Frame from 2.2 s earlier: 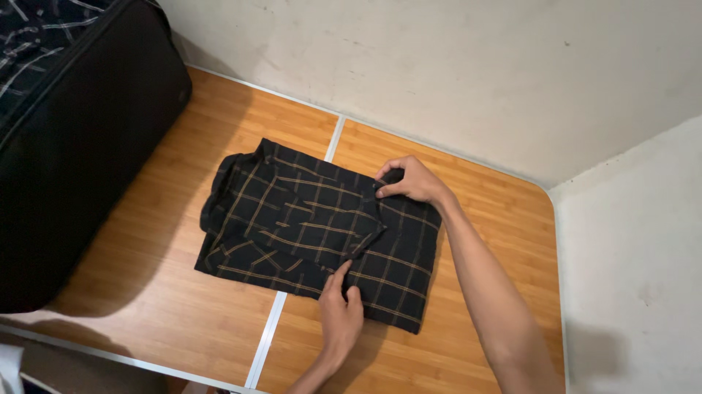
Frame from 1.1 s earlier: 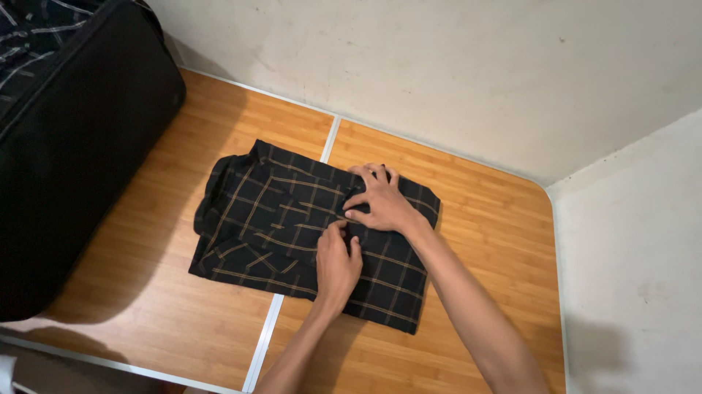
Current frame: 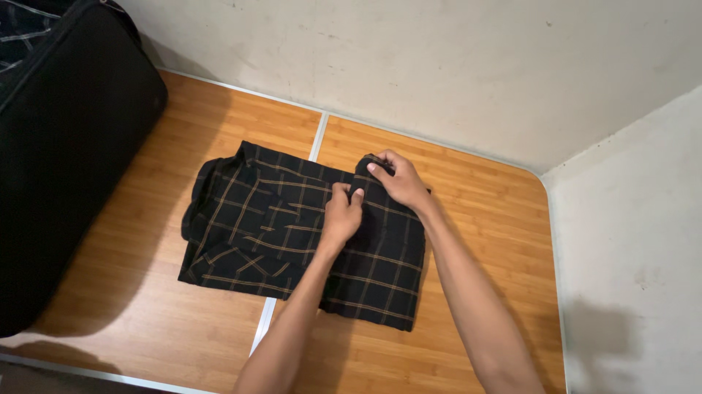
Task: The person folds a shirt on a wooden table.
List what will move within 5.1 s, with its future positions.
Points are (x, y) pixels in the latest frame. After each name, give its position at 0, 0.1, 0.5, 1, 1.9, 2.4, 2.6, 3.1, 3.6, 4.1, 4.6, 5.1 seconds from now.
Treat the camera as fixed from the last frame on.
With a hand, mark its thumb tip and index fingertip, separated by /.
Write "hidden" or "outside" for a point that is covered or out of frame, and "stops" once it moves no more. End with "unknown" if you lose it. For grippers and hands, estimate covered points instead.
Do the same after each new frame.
black plaid shirt: (306, 236) (307, 237) (308, 239) (307, 238) (308, 237) (306, 237) (306, 239) (309, 236) (306, 238) (306, 236) (305, 241) (375, 260)
left hand: (358, 188)/(348, 188) (357, 191)/(348, 190) (341, 204)/(324, 201) (359, 233)/(331, 217) (360, 235)/(344, 217) (383, 256)/(363, 219) (382, 255)/(362, 218) (382, 256)/(360, 220) (378, 256)/(361, 223) (373, 263)/(357, 225) (353, 257)/(342, 227) (416, 278)/(397, 246)
right hand: (369, 166)/(373, 165) (366, 172)/(370, 163) (361, 181)/(369, 158) (361, 238)/(370, 234) (374, 228)/(372, 212) (379, 214)/(376, 190) (378, 209)/(378, 178) (361, 191)/(360, 167) (414, 242)/(434, 218) (387, 279)/(411, 252) (398, 268)/(424, 262) (473, 289)/(487, 262)

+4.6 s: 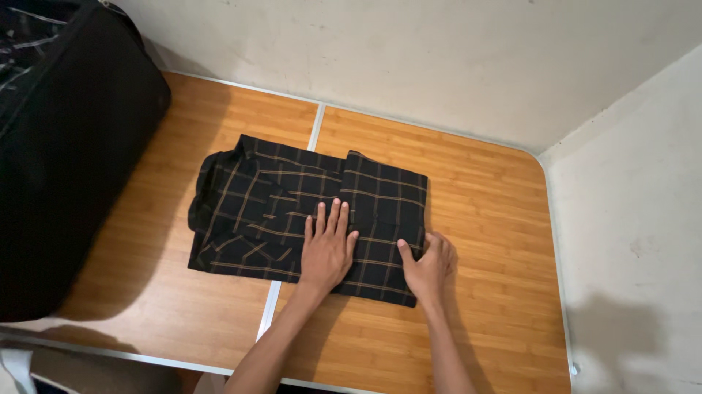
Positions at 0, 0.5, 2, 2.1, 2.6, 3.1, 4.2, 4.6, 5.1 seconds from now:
black plaid shirt: (308, 220) (377, 235) (326, 226) (326, 227) (326, 229) (322, 228) (343, 244) stops
left hand: (355, 232)/(343, 204) (417, 248)/(397, 219) (300, 212)/(286, 194) (298, 216)/(285, 198) (324, 228)/(312, 201) (331, 236)/(320, 205) (339, 243)/(326, 212) (334, 240)/(324, 209) (338, 219)/(318, 189)
right hand: (400, 241)/(426, 234) (472, 256)/(486, 230) (340, 244)/(341, 231) (346, 242)/(359, 214) (336, 257)/(352, 222) (337, 239)/(356, 207) (341, 264)/(355, 230) (354, 244)/(371, 211) (355, 229)/(368, 197)

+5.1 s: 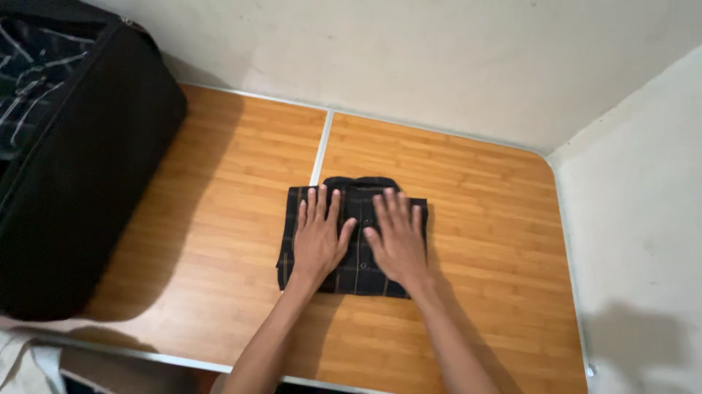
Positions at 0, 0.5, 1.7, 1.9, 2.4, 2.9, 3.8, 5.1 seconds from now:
black plaid shirt: (354, 239) (361, 233) (363, 241) (370, 237) (395, 236) (490, 222) (342, 250) (375, 249)
left hand: (351, 218)/(330, 189) (346, 221)/(326, 190) (326, 242)/(310, 217) (332, 240)/(316, 217) (354, 233)/(340, 214) (371, 222)/(360, 199) (290, 232)/(278, 216) (354, 234)/(339, 207)
right hand: (368, 228)/(380, 196) (403, 222)/(423, 198) (407, 272)/(417, 272) (418, 264)/(442, 251) (443, 259)/(459, 246) (519, 225)/(564, 213) (281, 311)/(280, 277) (412, 244)/(445, 227)

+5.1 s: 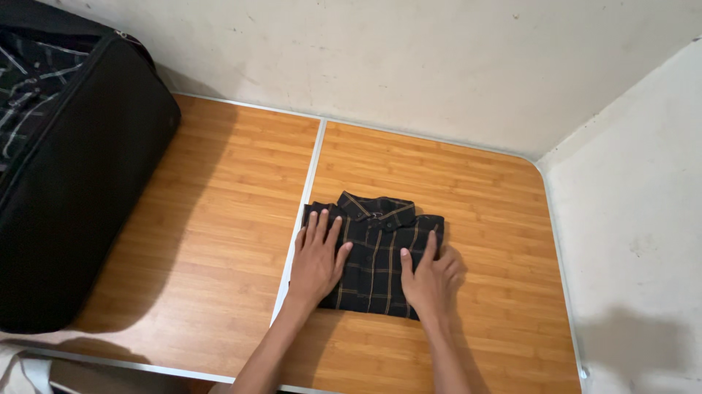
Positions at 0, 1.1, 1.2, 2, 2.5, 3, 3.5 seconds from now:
black plaid shirt: (370, 257) (366, 258) (366, 253) (366, 257) (366, 263) (352, 255) (320, 248)
left hand: (348, 243)/(333, 217) (341, 239)/(320, 212) (356, 250)/(335, 220) (322, 254)/(289, 231) (323, 243)/(301, 238) (299, 229)/(286, 238) (250, 220)/(227, 223)
right hand: (406, 252)/(438, 233) (396, 242)/(423, 219) (372, 259)/(396, 229) (398, 252)/(441, 241) (402, 256)/(423, 261) (393, 245)/(405, 246) (358, 222)/(370, 218)

